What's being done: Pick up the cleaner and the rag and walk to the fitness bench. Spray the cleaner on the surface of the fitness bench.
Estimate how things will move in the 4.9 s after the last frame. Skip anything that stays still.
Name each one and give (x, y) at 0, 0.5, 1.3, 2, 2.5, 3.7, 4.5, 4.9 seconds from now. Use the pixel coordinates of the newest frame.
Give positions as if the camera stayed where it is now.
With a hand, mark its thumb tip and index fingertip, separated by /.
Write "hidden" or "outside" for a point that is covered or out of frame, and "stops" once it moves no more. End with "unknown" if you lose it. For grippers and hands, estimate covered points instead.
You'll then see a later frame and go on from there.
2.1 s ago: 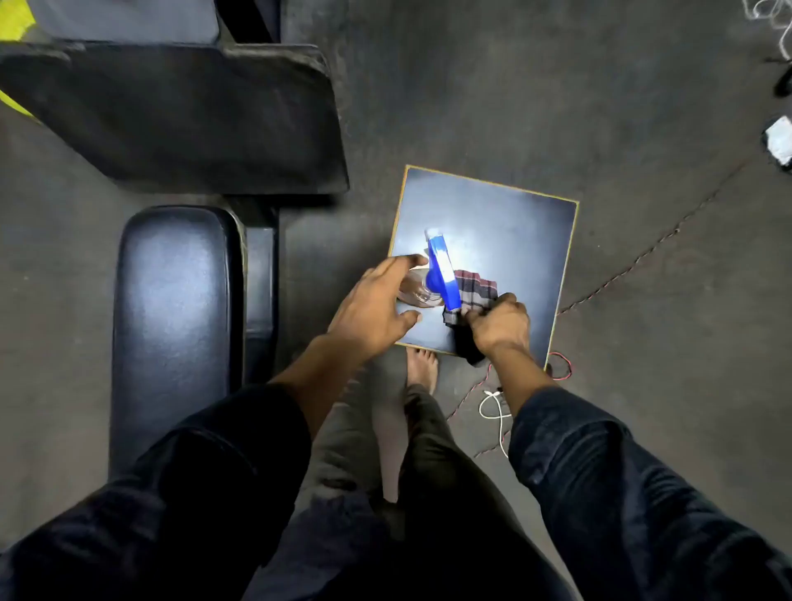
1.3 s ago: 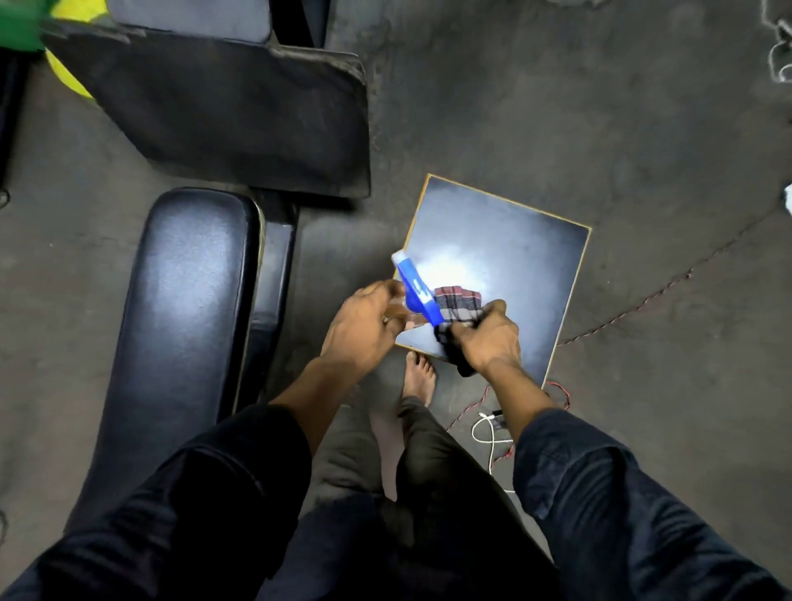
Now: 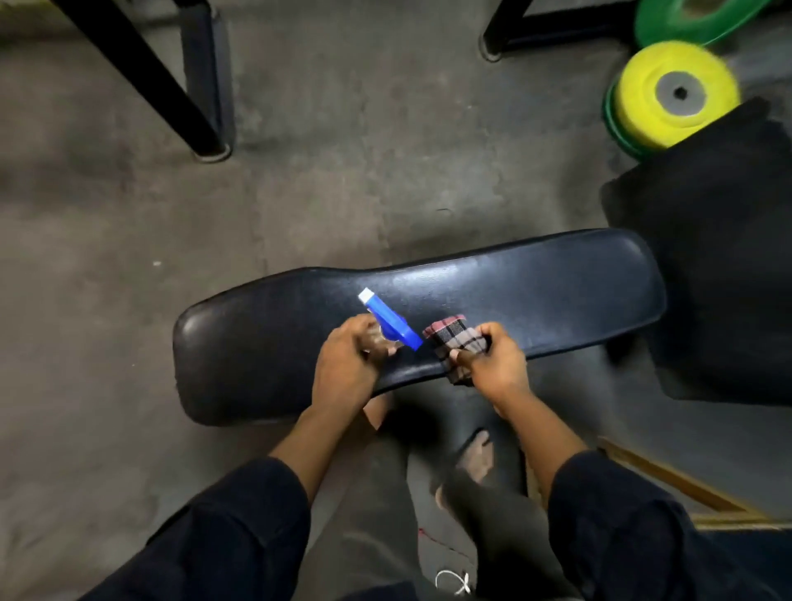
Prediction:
clear spray bottle with blue trigger head: (385, 328) (357, 326) (491, 324) (580, 366) (598, 352) (489, 389) (453, 375) (457, 316)
plaid cloth rag: (454, 342) (405, 314) (417, 313) (417, 313) (417, 313) (440, 328) (394, 354) (388, 365)
left hand: (389, 351)/(391, 332) (370, 331)/(354, 322) (473, 341)/(479, 318) (558, 289)/(559, 268) (553, 279)/(559, 251) (446, 296)/(436, 276) (392, 341)/(385, 329) (388, 358)/(385, 349)
right hand: (459, 358)/(470, 346) (419, 320)/(416, 312) (507, 327)/(513, 276) (609, 291)/(602, 308) (620, 291)/(618, 314) (491, 351)/(506, 371) (435, 351)/(455, 369) (410, 300)/(417, 308)

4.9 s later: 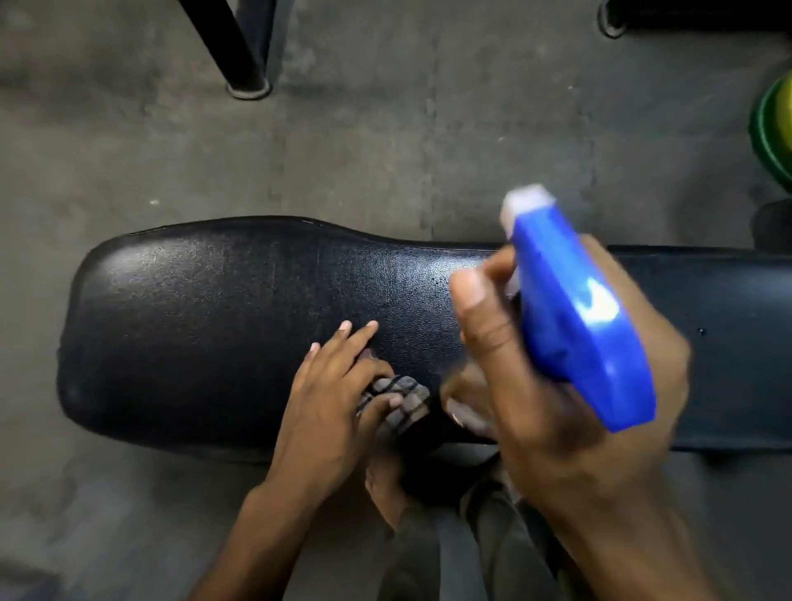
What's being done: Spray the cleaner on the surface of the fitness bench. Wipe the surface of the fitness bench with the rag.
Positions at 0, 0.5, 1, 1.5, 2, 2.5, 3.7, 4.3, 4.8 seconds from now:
clear spray bottle with blue trigger head: (544, 347) (488, 271) (459, 259) (392, 311) stops
plaid cloth rag: (394, 400) (411, 408) (447, 408) (592, 442) (768, 400) outside (753, 375) (681, 376) (669, 328)
left hand: (395, 393)/(393, 374) (386, 411)/(388, 395) (451, 406)/(436, 385) (648, 445)/(621, 416) outside/(790, 329) (773, 291)/(787, 271) (769, 288)/outside (625, 312)/(646, 284) (618, 314)/(639, 278)
right hand: (480, 278)/(488, 304) (405, 281)/(458, 214) (435, 334)/(503, 242) (587, 488)/(617, 399) outside (765, 355)/outside (745, 378)/(780, 338) (663, 391)/(684, 343) (643, 334)/(669, 292)

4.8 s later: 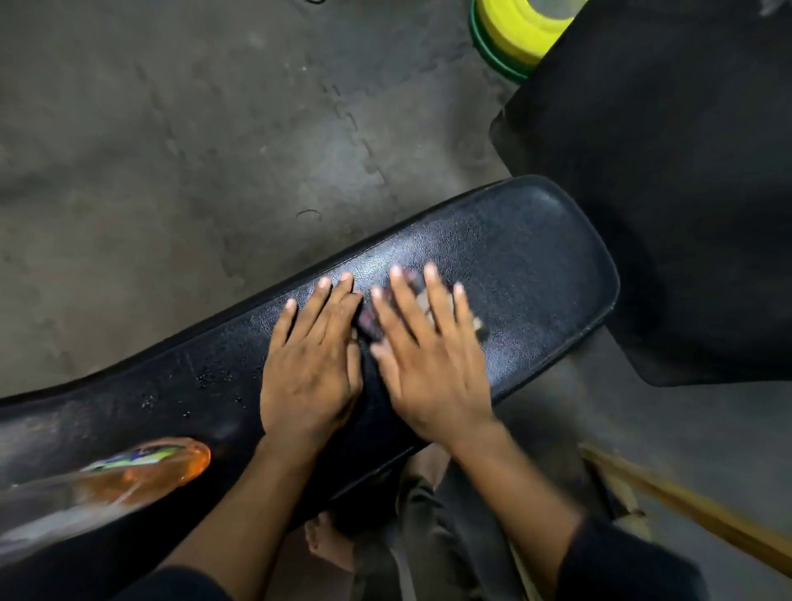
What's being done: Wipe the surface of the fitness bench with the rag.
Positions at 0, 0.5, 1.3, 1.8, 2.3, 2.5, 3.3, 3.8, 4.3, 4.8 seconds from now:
plaid cloth rag: (415, 310) (421, 268) (434, 354) (415, 326) (385, 298) (410, 384) (355, 279) (350, 338) (335, 421) (298, 462)
left hand: (346, 335)/(350, 289) (346, 336)/(350, 293) (348, 333)/(350, 294) (341, 329)/(347, 291) (293, 354)/(276, 304) (301, 386)/(296, 341) (293, 475)/(287, 420) (261, 563)/(278, 502) (247, 585)/(261, 525) (56, 568)/(74, 519)
right hand: (379, 341)/(385, 285) (383, 293)/(397, 243) (409, 393)/(407, 335) (380, 364)/(387, 304) (350, 327)/(357, 273) (388, 430)/(384, 369) (318, 308)/(331, 256) (326, 377)/(333, 320) (318, 470)/(312, 406) (279, 513)/(277, 440)

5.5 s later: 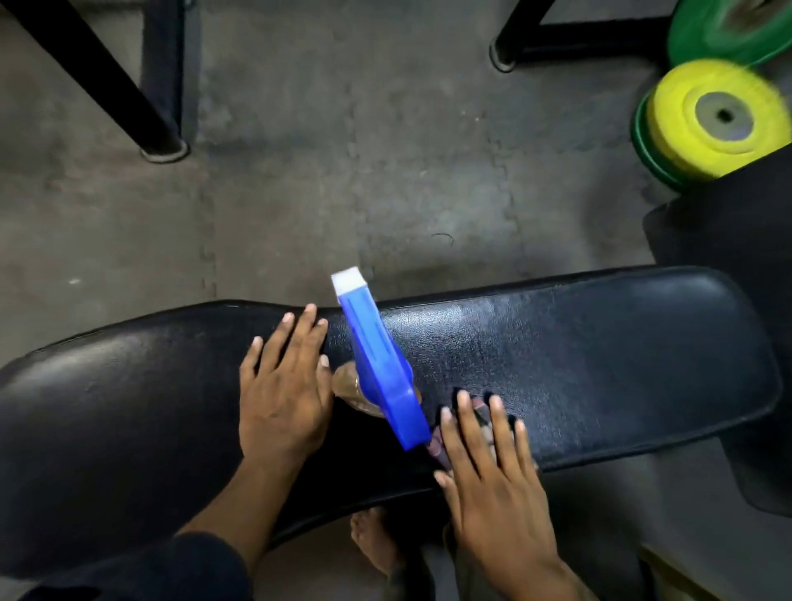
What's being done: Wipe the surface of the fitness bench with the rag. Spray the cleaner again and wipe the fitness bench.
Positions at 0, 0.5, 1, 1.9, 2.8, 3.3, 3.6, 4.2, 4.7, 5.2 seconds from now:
clear spray bottle with blue trigger head: (377, 372) (377, 372) (377, 372) (377, 372) (348, 423) (328, 550) (302, 552) (156, 554) (102, 553) (203, 538)
plaid cloth rag: (470, 432) (457, 375) (476, 363) (440, 334) (454, 361) (463, 377) stops
right hand: (446, 470)/(455, 410) (424, 400)/(444, 347) (442, 387)/(465, 340) (409, 392)/(441, 344) (304, 383)/(317, 357) (320, 472)/(328, 492) (279, 483)/(299, 505) (62, 524)/(148, 520) outside/(48, 556) (101, 523)/(133, 515)

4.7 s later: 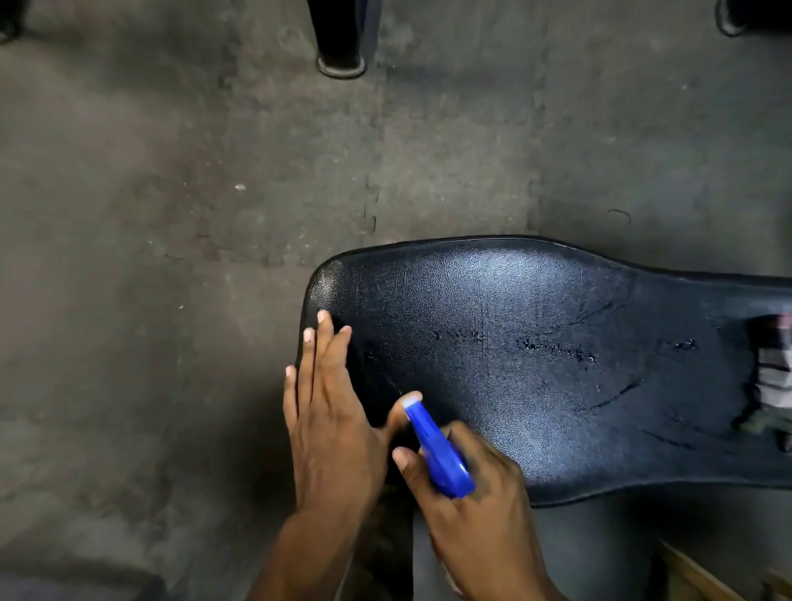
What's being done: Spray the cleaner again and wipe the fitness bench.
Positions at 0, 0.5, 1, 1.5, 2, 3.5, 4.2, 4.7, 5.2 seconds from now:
clear spray bottle with blue trigger head: (445, 468) (541, 478) (756, 484) outside outside outside stops
plaid cloth rag: (772, 375) (772, 375) (772, 375) outside outside (753, 373) (707, 320) (655, 384) (571, 402)
left hand: (413, 390)/(338, 328) (501, 403)/(488, 331) (773, 421)/(786, 362) outside outside (547, 340)/(549, 285) (437, 324)/(438, 273) (440, 324)/(438, 272) (431, 323)/(436, 271)
right hand: (397, 461)/(437, 462) (540, 447)/(552, 445) outside outside outside (706, 386)/(715, 342) (664, 303)/(697, 280) (610, 396)/(630, 354) (529, 426)/(550, 373)

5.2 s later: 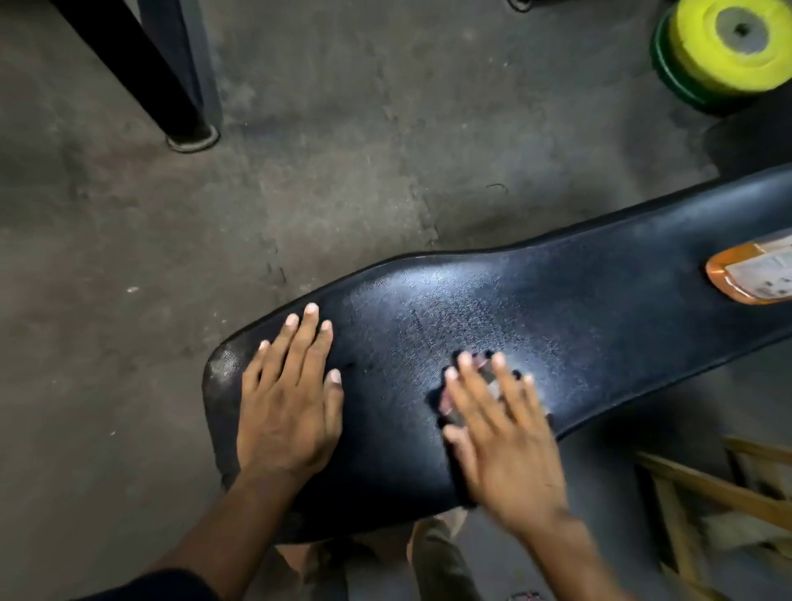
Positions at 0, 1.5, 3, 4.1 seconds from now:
plaid cloth rag: (480, 388) (344, 351) (412, 460) (303, 399)
left hand: (329, 372)/(319, 322) (242, 410)/(239, 359) (242, 415)/(239, 361) (242, 428)/(234, 375)
right hand: (451, 426)/(453, 371) (308, 379)/(326, 324) (378, 509)/(384, 444) (265, 436)/(275, 375)

